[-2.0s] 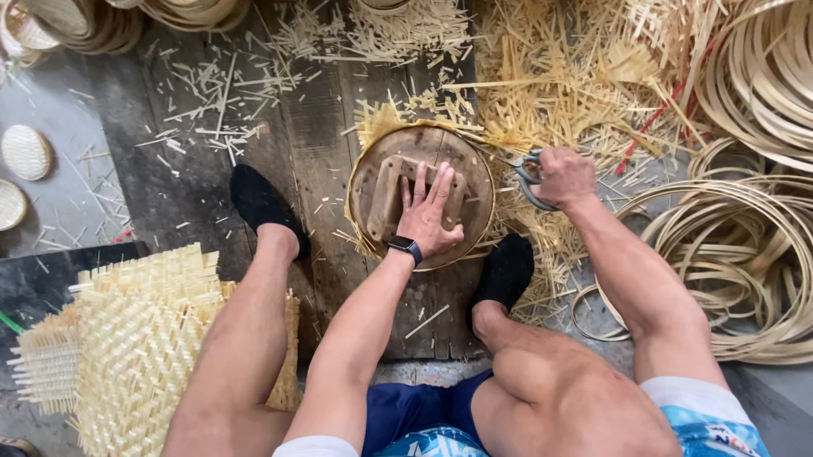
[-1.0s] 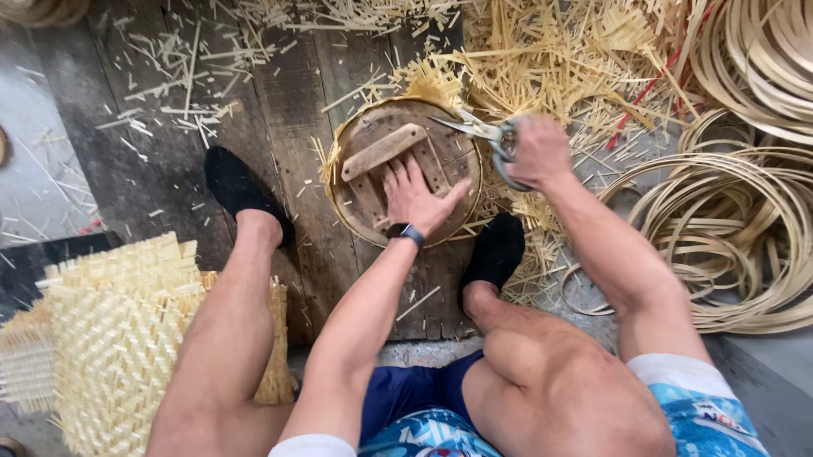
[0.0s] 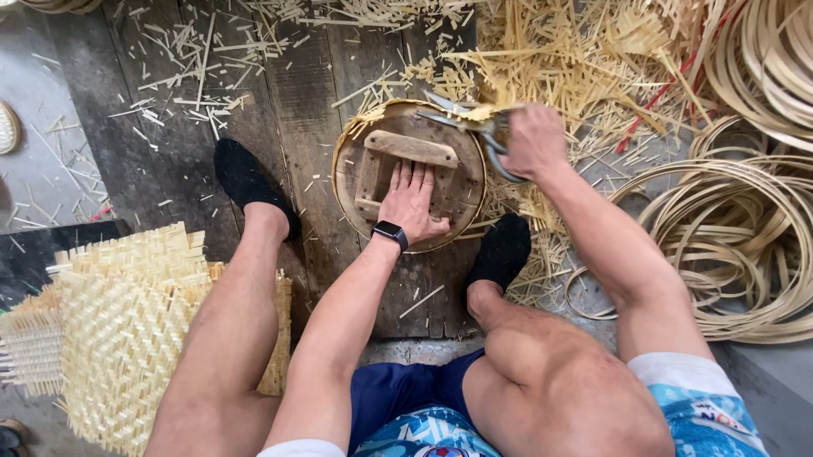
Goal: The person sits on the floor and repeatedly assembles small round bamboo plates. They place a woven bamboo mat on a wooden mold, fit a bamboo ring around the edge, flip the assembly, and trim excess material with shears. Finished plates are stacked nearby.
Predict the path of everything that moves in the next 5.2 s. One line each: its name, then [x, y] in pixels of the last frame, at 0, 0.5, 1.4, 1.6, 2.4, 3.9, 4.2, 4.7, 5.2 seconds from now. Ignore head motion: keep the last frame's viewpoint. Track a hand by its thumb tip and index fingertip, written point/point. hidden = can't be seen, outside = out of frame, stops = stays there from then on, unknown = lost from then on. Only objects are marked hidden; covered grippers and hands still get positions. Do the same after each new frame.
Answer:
metal shears: [486, 128] [478, 129] [486, 138] [484, 136] [490, 148] [492, 120] [571, 123] [578, 152] [571, 111]
round wooden mold: [409, 175] [408, 182] [402, 183] [403, 184] stops
round woven bamboo plate: [409, 175] [408, 182] [402, 183] [403, 184] stops
left hand: [447, 223]/[427, 161] [430, 236]/[428, 176] [453, 182]/[395, 139] [454, 189]/[402, 139] [443, 229]/[440, 164] [425, 244]/[449, 191] [429, 245]/[450, 193] [431, 238]/[448, 188] [428, 147]/[429, 145]
right hand: [503, 138]/[523, 126] [505, 136]/[520, 125] [511, 142]/[521, 141] [492, 141]/[514, 133] [499, 157]/[526, 154] [508, 134]/[521, 134] [564, 151]/[585, 153] [582, 169]/[590, 170] [549, 155]/[571, 143]

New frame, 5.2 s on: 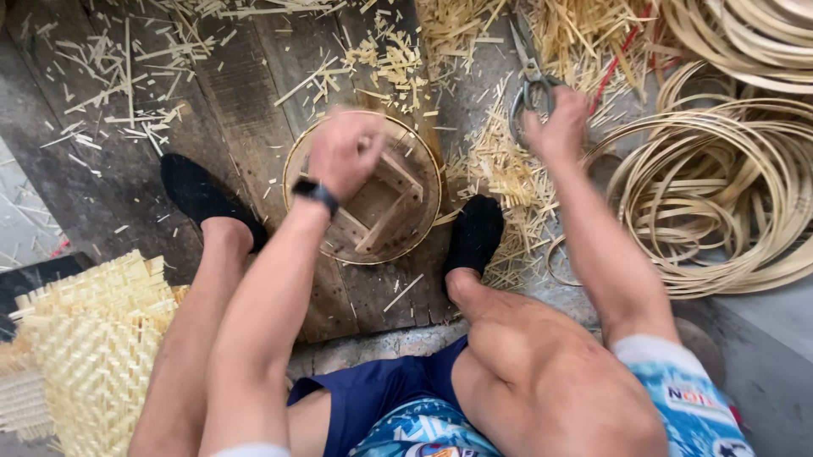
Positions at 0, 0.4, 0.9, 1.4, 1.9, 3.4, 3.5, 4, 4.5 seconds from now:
round wooden mold: [363, 187] [371, 197] [365, 185] [381, 145] [382, 144] [527, 128] [547, 131] [447, 165] [391, 164]
round woven bamboo plate: [363, 187] [371, 197] [365, 185] [380, 145] [382, 144] outside outside hidden hidden
left hand: [384, 138]/[385, 134] [392, 127]/[387, 119] [307, 150]/[305, 151] [337, 196]/[332, 195] [367, 218]/[368, 221] outside outside [236, 196]/[208, 160] [266, 340]/[198, 345]
right hand: [517, 125]/[538, 109] [434, 178]/[441, 174] [440, 194]/[445, 193] [461, 150]/[467, 142] [466, 162]/[471, 163] [599, 143]/[579, 104] [607, 150]/[595, 115] [510, 143]/[474, 118] [485, 139]/[453, 117]

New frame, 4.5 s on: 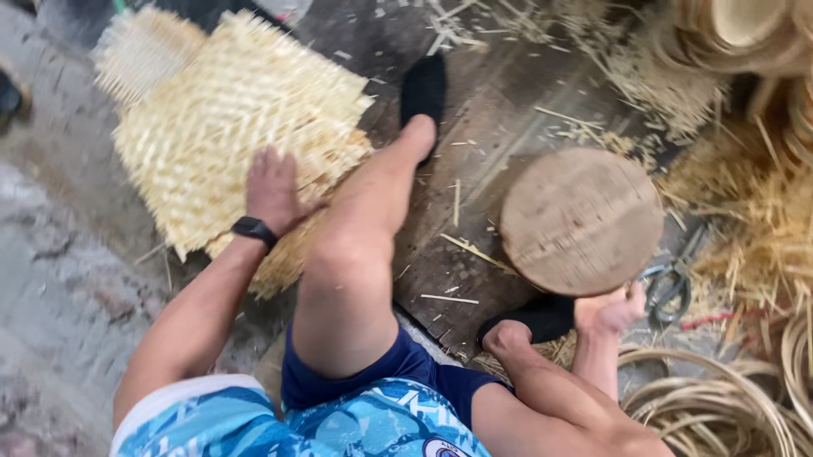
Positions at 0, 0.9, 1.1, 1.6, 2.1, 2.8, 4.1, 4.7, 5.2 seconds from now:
round wooden mold: [582, 222] [576, 204] [578, 206] [584, 196] [584, 196] hidden hidden hidden hidden
square woven bamboo mat: [241, 129] [242, 134] [243, 133] [244, 128] [222, 114] [583, 205] [570, 199] [562, 197] [568, 210]
left hand: [327, 211]/[286, 155] [282, 191]/[256, 167] [273, 196]/[254, 178] [227, 177]/[182, 172] [130, 120]/[99, 106] [512, 177]/[508, 164] [494, 178]/[491, 167] [499, 175]/[490, 147] [505, 174]/[496, 130]
right hand: [636, 276]/[622, 243] [581, 263]/[557, 253] [582, 262]/[562, 251] [577, 267]/[552, 268] [584, 272]/[567, 273] [610, 254]/[624, 258] [533, 245]/[564, 216] outside unknown

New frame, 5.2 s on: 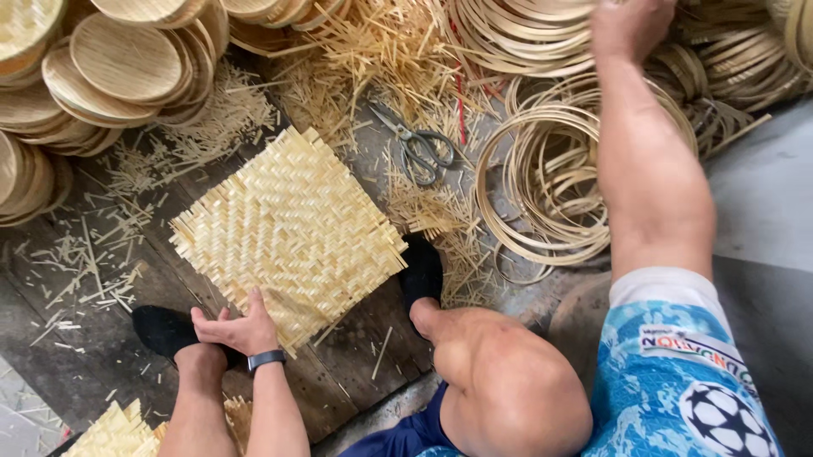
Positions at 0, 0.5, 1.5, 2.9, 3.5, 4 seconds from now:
thin bamboo ring: hidden [652, 28] [342, 391] [255, 300] [251, 260] [284, 246]
left hand: [252, 292]/[193, 309] [218, 284]/[160, 288] [217, 382]/[237, 367] [106, 355]/[145, 356] [159, 325]/[184, 314] [231, 297]/[225, 298]

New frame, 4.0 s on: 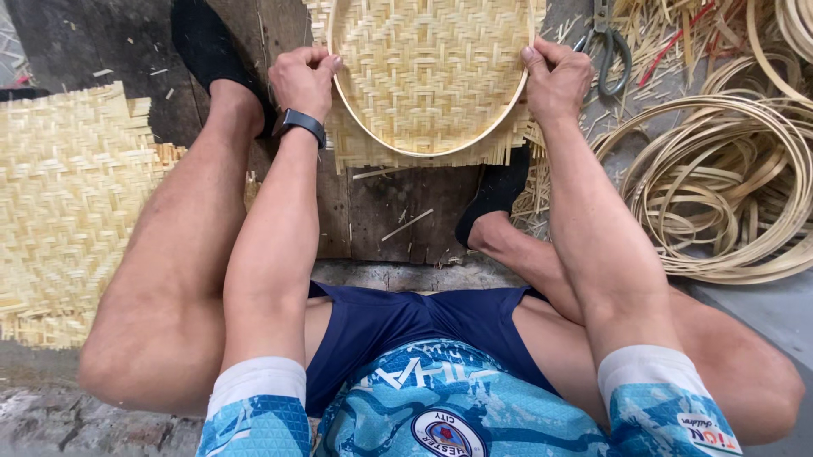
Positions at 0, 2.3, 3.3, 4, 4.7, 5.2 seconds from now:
square woven bamboo mat: [429, 57] [452, 55] [446, 76] [440, 83] [449, 50] [448, 64]
thin bamboo ring: [431, 48] [455, 55] [446, 75] [440, 83] [449, 52] [447, 66]
left hand: [334, 61]/[326, 57] outside outside outside outside [377, 8]/[360, 10]
right hand: [528, 52]/[534, 40] [403, 150]/[400, 109] outside/[511, 30] outside/[514, 27] outside outside

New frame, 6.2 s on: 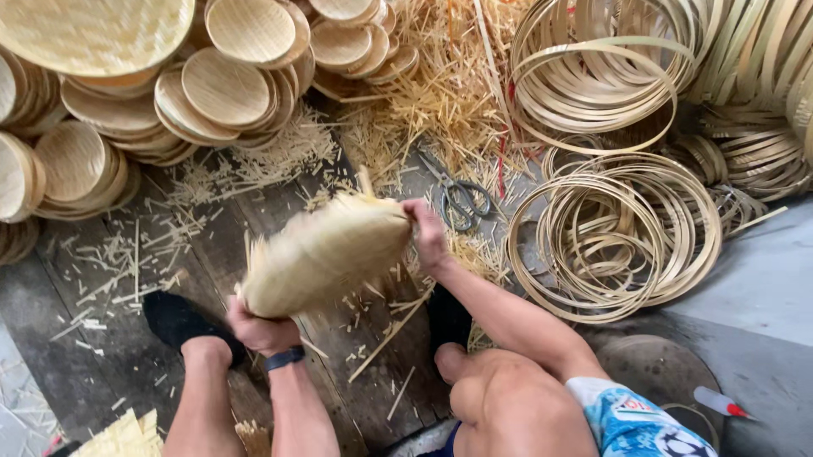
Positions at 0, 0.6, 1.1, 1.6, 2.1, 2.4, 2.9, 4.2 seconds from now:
metal shears: [451, 188] [451, 188] [451, 188] [442, 199] [441, 249] [426, 245] [427, 231] [396, 222]
round wooden mold: hidden [355, 260] [344, 276] [342, 289] [339, 272] [338, 274] [339, 274] [341, 283]
square woven bamboo mat: [328, 254] [355, 260] [344, 276] [342, 289] [339, 272] [338, 274] [339, 274] [341, 283]
thin bamboo ring: [328, 254] [355, 260] [344, 276] [342, 289] [339, 272] [338, 274] [339, 274] [341, 283]
left hand: [233, 299]/[251, 274] [335, 282]/[295, 280] [343, 304]/[291, 287] [378, 273]/[321, 264] [382, 289]/[368, 249] [382, 290]/[366, 250] [379, 302]/[375, 259] [357, 326]/[381, 292]
right hand: [419, 206]/[398, 209] [412, 234]/[418, 218] [356, 274]/[343, 238] [451, 226]/[465, 203] [442, 264]/[460, 247] [436, 249]/[450, 244] [438, 230]/[447, 227] [411, 225]/[422, 216]

